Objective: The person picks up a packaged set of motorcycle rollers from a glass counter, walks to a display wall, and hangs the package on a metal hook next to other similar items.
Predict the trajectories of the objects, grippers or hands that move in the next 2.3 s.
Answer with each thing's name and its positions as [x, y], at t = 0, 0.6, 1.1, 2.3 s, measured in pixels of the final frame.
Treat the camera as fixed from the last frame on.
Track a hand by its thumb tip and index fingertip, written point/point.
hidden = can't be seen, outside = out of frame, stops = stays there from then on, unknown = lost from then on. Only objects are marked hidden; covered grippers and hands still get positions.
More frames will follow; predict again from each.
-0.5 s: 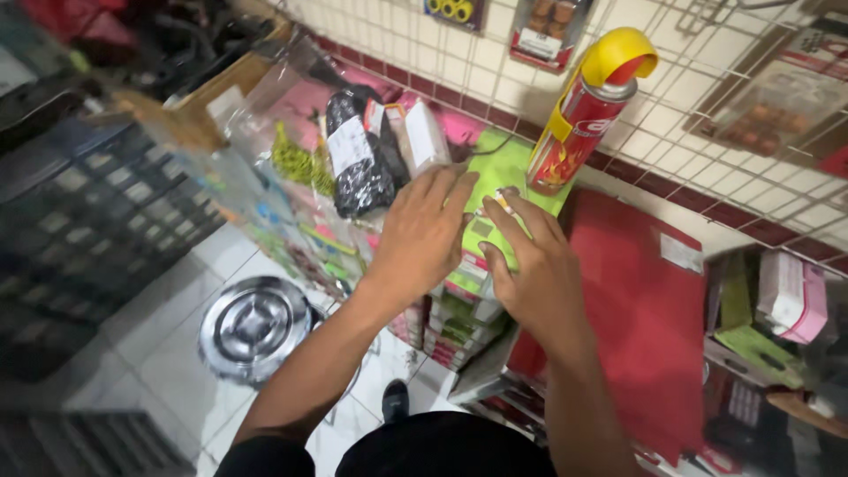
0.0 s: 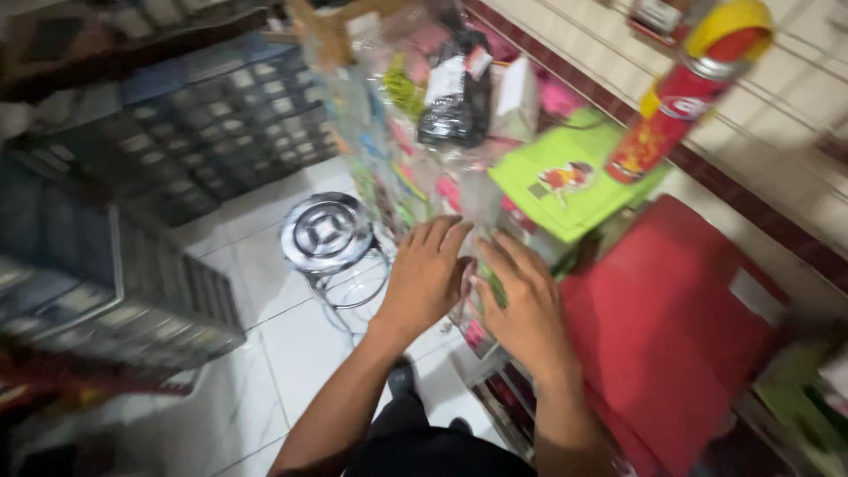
left hand: [463, 262]/[468, 222] [360, 373]/[343, 339] outside outside
right hand: [479, 280]/[479, 237] [370, 380]/[352, 340] outside outside

